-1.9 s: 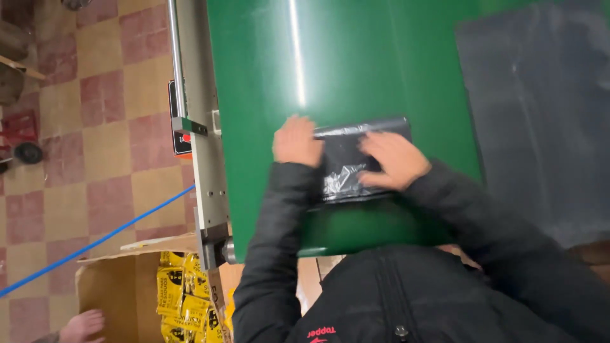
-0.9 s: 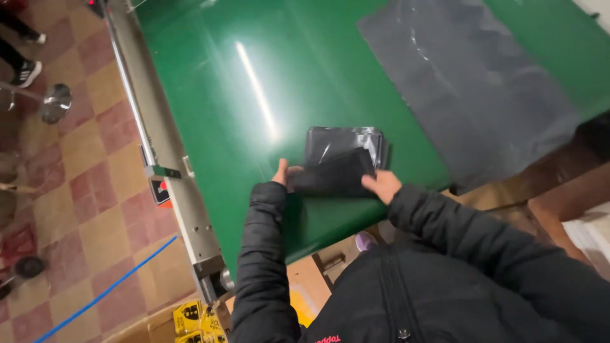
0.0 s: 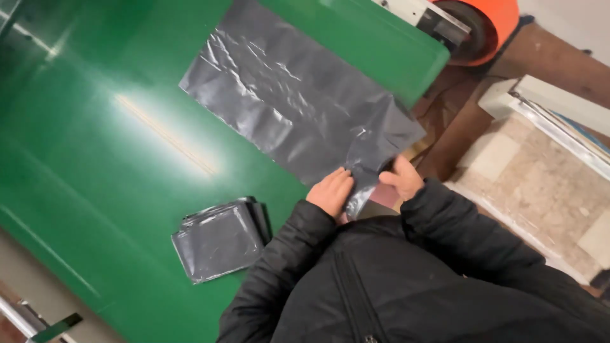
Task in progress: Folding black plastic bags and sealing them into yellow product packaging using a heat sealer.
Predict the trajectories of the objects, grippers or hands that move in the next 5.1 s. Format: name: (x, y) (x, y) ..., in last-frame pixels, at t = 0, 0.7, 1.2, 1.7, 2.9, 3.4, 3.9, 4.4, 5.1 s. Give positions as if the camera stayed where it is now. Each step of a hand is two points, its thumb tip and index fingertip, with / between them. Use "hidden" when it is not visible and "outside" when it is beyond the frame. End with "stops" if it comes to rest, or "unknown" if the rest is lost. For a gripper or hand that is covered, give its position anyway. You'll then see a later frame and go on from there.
stack of black plastic bags: (300, 105) (273, 100) (297, 120) (298, 104) (321, 96) (328, 98) (335, 99) (372, 141) (328, 178)
yellow printed packaging sleeve: hidden hidden hidden hidden outside outside outside (238, 157) (218, 162)
left hand: (344, 194)/(347, 170) (247, 130)/(247, 132) (243, 134)/(244, 143) (291, 154)/(275, 145) (294, 169)/(281, 162) outside outside (290, 155)/(277, 148) (282, 149)/(277, 149)
right hand: (382, 166)/(375, 143) (262, 35)/(275, 1) (287, 40)/(280, 36) (334, 116)/(314, 105) (314, 105)/(309, 94) unknown

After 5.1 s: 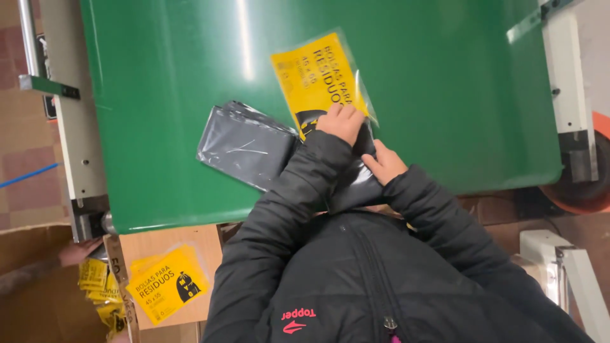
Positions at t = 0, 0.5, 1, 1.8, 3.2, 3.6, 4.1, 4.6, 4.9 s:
stack of black plastic bags: (246, 145) (246, 145) (246, 145) (247, 147) (310, 191) (286, 186) (259, 200) (252, 184) hidden
stack of black plastic bags: (356, 176) (350, 166) (358, 135) hidden hidden hidden hidden hidden hidden
yellow printed packaging sleeve: (319, 88) (322, 90) (334, 102) (333, 134) stops
yellow printed packaging sleeve: (168, 284) (168, 284) (168, 284) (168, 284) (206, 139) (201, 125) (196, 128) (207, 127) (242, 173)
left hand: (362, 125)/(359, 121) (307, 143)/(301, 137) (319, 144)/(315, 145) (208, 137)/(196, 133) (242, 164)/(236, 153) (244, 149)/(241, 146) (239, 162)/(234, 160) (204, 170)/(198, 168) (234, 213)/(231, 209)
right hand: (364, 156)/(371, 149) (370, 122)/(371, 130) (399, 123)/(399, 129) (258, 135)/(263, 108) (323, 193)/(321, 173) (299, 189)/(302, 175) (260, 178)/(269, 164) (262, 142)/(267, 142) (291, 189)/(297, 195)

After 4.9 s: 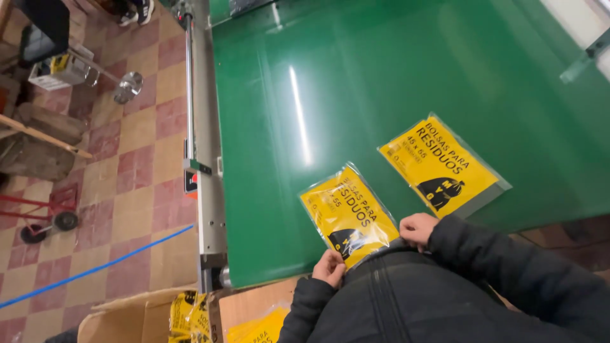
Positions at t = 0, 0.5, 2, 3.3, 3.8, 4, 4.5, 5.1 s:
yellow printed packaging sleeve: (442, 167) (442, 167) (505, 154) outside outside outside outside outside
yellow printed packaging sleeve: (349, 217) (422, 135) (492, 195) outside outside outside outside outside
left hand: (341, 260)/(339, 256) (386, 171)/(383, 167) (488, 214)/(484, 180) outside outside outside outside outside
right hand: (398, 228)/(404, 234) (476, 128)/(476, 133) (550, 188)/(550, 189) outside outside outside outside outside

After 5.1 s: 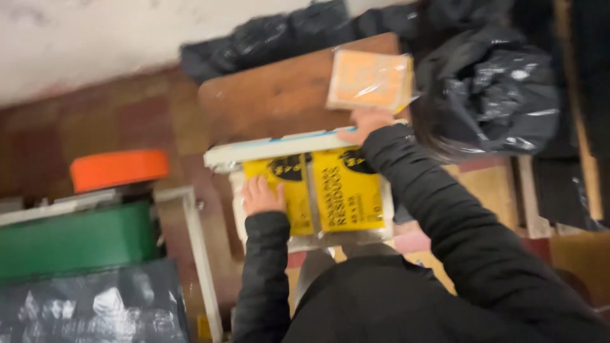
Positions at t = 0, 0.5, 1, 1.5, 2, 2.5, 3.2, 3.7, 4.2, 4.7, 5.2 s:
yellow printed packaging sleeve: (349, 191) (349, 191) (349, 191) (349, 191) (349, 191) (349, 191) (349, 191) (349, 191) (341, 195) outside outside
yellow printed packaging sleeve: (281, 197) (281, 197) (281, 197) (281, 197) (281, 197) (281, 197) (277, 198) (280, 199) (282, 210) outside outside
white heat sealer arm with black handle: (307, 144) (302, 147) (302, 144) (309, 141) (308, 147) (307, 144) (305, 145) (299, 156) (299, 156) (299, 156) hidden
left hand: (281, 187)/(262, 179) (300, 187)/(275, 169) (301, 192)/(272, 174) (297, 217)/(267, 202) (367, 192)/(346, 166) (365, 210)/(336, 180) (275, 201)/(239, 197) (275, 199)/(247, 199) (275, 217)/(262, 213) outside outside
right hand: (340, 137)/(355, 125) (337, 138)/(354, 125) (337, 137)/(354, 124) (338, 137)/(354, 124) (337, 140)/(352, 125) (339, 137)/(355, 123) (338, 137)/(353, 127) (367, 129)/(367, 134) (341, 184)/(347, 169) (230, 328)/(216, 318) outside

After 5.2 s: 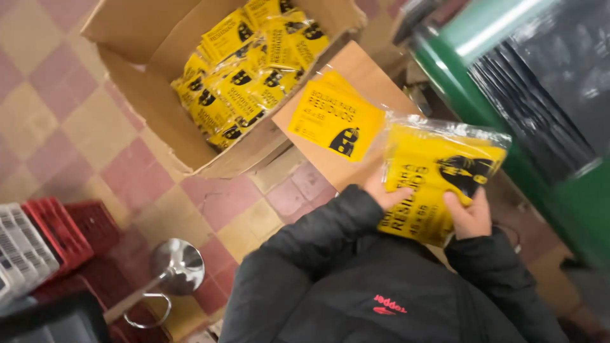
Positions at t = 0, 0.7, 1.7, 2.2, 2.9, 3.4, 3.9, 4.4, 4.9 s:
yellow printed packaging sleeve: (440, 181) (213, 36) hidden hidden hidden hidden hidden hidden hidden
yellow printed packaging sleeve: (393, 157) (221, 49) hidden hidden hidden hidden hidden hidden hidden
stack of black plastic bags: (553, 91) (553, 91) outside outside outside outside (604, 94) (598, 103) outside
left hand: (409, 192)/(405, 163) (209, 54)/(190, 47) (527, 114)/(540, 109) (516, 139)/(552, 104) (605, 32)/(601, 25) (574, 34)/(562, 31) (553, 17)/(542, 17) (578, 110)/outside (512, 124)/(508, 120)
right hand: (449, 195)/(455, 174) (447, 178)/(446, 171) (578, 145)/(557, 147) (564, 128)/(557, 128) outside outside outside (599, 88)/outside (531, 141)/(564, 111)

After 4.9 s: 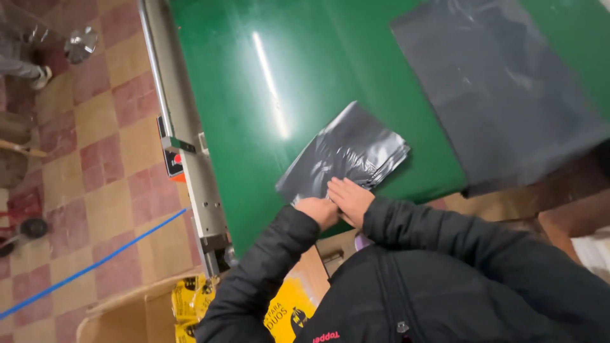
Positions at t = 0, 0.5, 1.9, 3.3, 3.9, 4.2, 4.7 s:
stack of black plastic bags: (343, 157) (365, 153) (353, 152) stops
stack of black plastic bags: (496, 91) (496, 91) (440, 92) (431, 92) (457, 113) (478, 103) (466, 125)
left hand: (332, 213)/(328, 211) (327, 150)/(320, 153) (448, 97)/(441, 101) (424, 88)/(413, 95) (406, 96)/(401, 99) (462, 73)/(452, 54) (483, 81)/(473, 61)
right hand: (346, 215)/(329, 192) (393, 158)/(383, 157) (484, 17)/outside (464, 2)/outside (568, 77)/(555, 74) (565, 61)/(556, 59) (514, 52)/(514, 43)

